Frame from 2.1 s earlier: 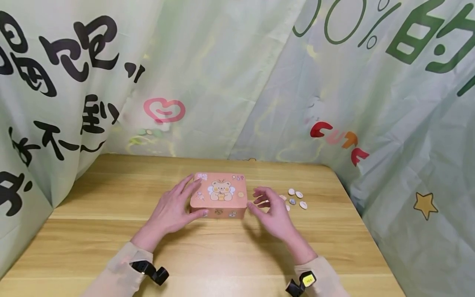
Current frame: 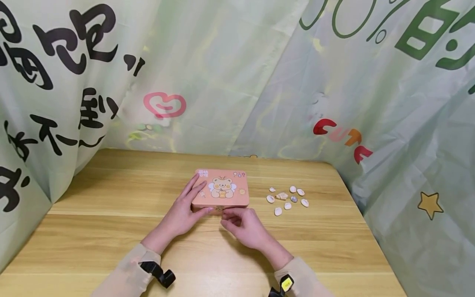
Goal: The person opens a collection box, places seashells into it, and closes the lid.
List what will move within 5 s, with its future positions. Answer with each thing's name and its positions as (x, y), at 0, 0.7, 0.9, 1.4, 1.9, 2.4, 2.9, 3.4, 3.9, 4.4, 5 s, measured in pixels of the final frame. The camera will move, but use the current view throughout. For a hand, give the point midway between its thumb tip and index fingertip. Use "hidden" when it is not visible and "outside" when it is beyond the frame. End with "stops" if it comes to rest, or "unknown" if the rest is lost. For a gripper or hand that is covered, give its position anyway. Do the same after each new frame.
right hand: (225, 221) (224, 220) (224, 218) (223, 217) (224, 216) (224, 213) (225, 211) (230, 210) (243, 203) (260, 190) (251, 183)

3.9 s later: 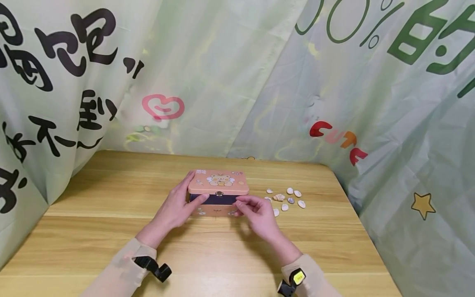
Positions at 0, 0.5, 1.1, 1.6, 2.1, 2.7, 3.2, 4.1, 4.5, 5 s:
pink tin box with bear lid: (218, 193) (218, 193) (218, 193) (218, 193) (219, 190) (218, 186) (219, 183) stops
left hand: (203, 182) (203, 178) (202, 175) (201, 174) (201, 171) (203, 166) (204, 162) stops
right hand: (240, 204) (257, 192) (248, 184) (247, 180) (247, 174) (247, 168) (246, 163) (244, 161) (243, 162) (242, 164)

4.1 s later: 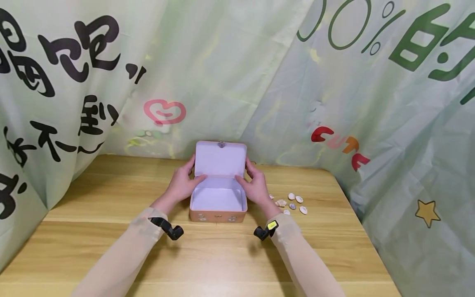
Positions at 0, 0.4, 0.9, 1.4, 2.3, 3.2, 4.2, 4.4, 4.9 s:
left hand: (204, 163) (204, 164) (205, 166) (205, 167) (203, 170) (198, 181) (204, 198) stops
right hand: (245, 166) (244, 168) (243, 169) (243, 170) (243, 172) (264, 180) (275, 200) (277, 203) (278, 214)

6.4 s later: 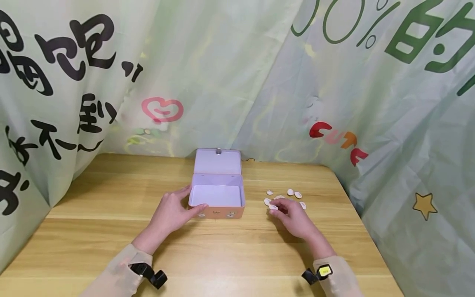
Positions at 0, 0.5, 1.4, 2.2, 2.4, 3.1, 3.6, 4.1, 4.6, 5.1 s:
small white seashell: (273, 207) (270, 195) (238, 182) (221, 183) (220, 184) (213, 194) (208, 202) stops
right hand: (274, 210) (270, 196) (239, 185) (221, 186) (220, 187) (218, 189) (227, 184) (255, 186) (281, 189) (285, 196)

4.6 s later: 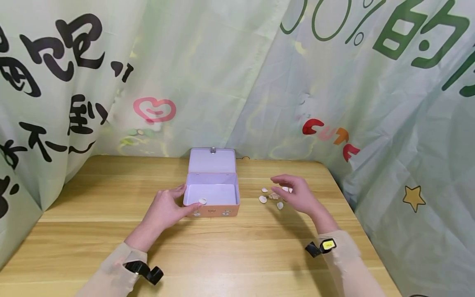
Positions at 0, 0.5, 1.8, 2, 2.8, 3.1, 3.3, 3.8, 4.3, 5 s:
beige spiral conch shell: (275, 196) (275, 196) (276, 188) (274, 188) (263, 184) (258, 183) (253, 182) (242, 181) (229, 181) (216, 185)
right hand: (275, 186) (280, 192) (278, 191) (276, 190) (264, 186) (259, 186) (254, 185) (243, 183) (229, 183) (218, 187)

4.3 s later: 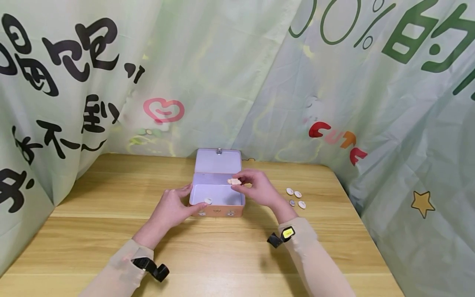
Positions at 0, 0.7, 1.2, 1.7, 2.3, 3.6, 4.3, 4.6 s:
beige spiral conch shell: (235, 181) (222, 185) (216, 187) (215, 189) (215, 194) stops
right hand: (235, 184) (223, 188) (218, 190) (217, 192) (219, 189) (269, 192) (270, 204) (270, 205)

